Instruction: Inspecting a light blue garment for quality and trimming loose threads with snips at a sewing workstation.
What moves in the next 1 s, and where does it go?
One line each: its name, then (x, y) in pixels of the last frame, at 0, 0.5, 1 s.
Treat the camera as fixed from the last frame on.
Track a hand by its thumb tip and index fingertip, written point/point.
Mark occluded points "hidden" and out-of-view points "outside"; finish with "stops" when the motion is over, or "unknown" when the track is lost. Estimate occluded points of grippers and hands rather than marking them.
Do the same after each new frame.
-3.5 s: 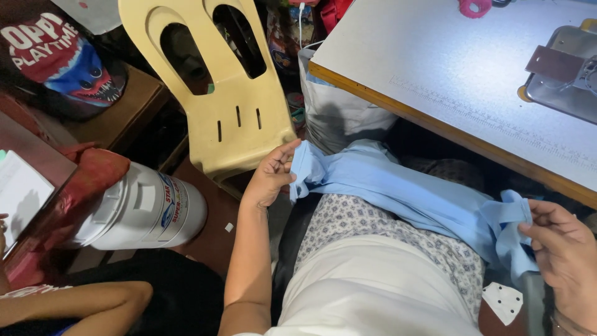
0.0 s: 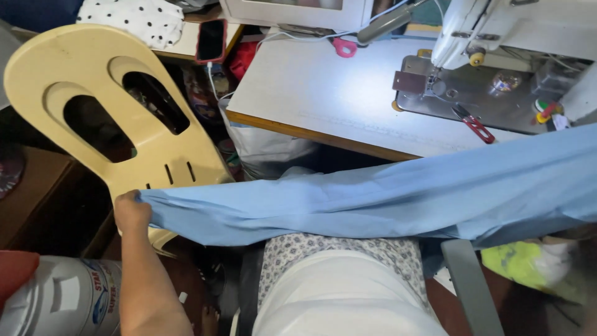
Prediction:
light blue garment: (382, 201) (387, 205) (394, 211)
left hand: (141, 207)/(138, 191) (223, 192)/(224, 177) (271, 224)/(275, 210)

